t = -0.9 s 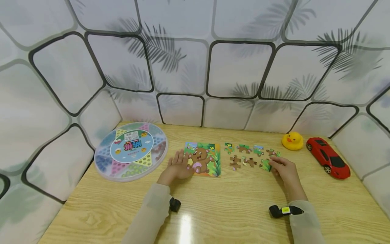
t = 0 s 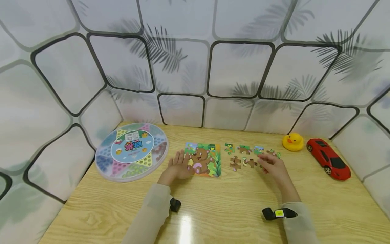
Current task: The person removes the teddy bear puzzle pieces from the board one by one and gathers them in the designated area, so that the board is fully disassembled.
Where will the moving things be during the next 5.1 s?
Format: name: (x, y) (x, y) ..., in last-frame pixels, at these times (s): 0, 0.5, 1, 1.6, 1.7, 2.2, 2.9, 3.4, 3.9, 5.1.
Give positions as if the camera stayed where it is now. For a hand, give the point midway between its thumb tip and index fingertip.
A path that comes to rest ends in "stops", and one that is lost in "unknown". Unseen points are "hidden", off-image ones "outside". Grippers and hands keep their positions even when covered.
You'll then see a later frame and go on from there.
right hand: (257, 157) (235, 157) (211, 163) (204, 166) (204, 166) (204, 167) (204, 167) (205, 167) (205, 166) (213, 160)

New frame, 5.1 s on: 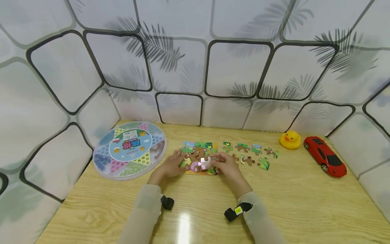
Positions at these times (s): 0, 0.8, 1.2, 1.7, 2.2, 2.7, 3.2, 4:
pink and brown puzzle piece: (206, 164) (243, 160) (261, 160) (277, 163) (280, 165) stops
right hand: (211, 159) (249, 155) (266, 155) (281, 159) (286, 160) (285, 164) (288, 162) (292, 163)

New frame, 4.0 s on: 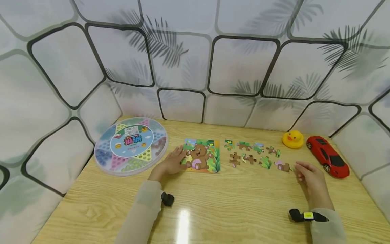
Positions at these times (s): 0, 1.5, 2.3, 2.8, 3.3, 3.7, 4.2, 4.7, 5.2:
right hand: (294, 163) (224, 154) (195, 159) (193, 161) (194, 161) (193, 160) (193, 159) (194, 158) (196, 157)

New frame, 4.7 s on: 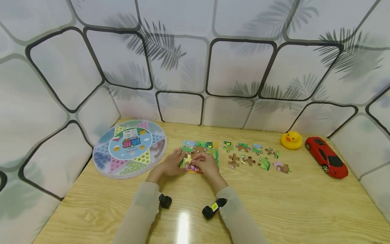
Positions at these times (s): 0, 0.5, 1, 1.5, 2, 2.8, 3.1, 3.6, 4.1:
yellow and brown puzzle piece: (189, 161) (190, 160) (197, 159) (224, 158) (260, 160) (300, 166) (303, 169) stops
right hand: (193, 160) (195, 159) (201, 157) (226, 156) (262, 156) (303, 163) (307, 167) stops

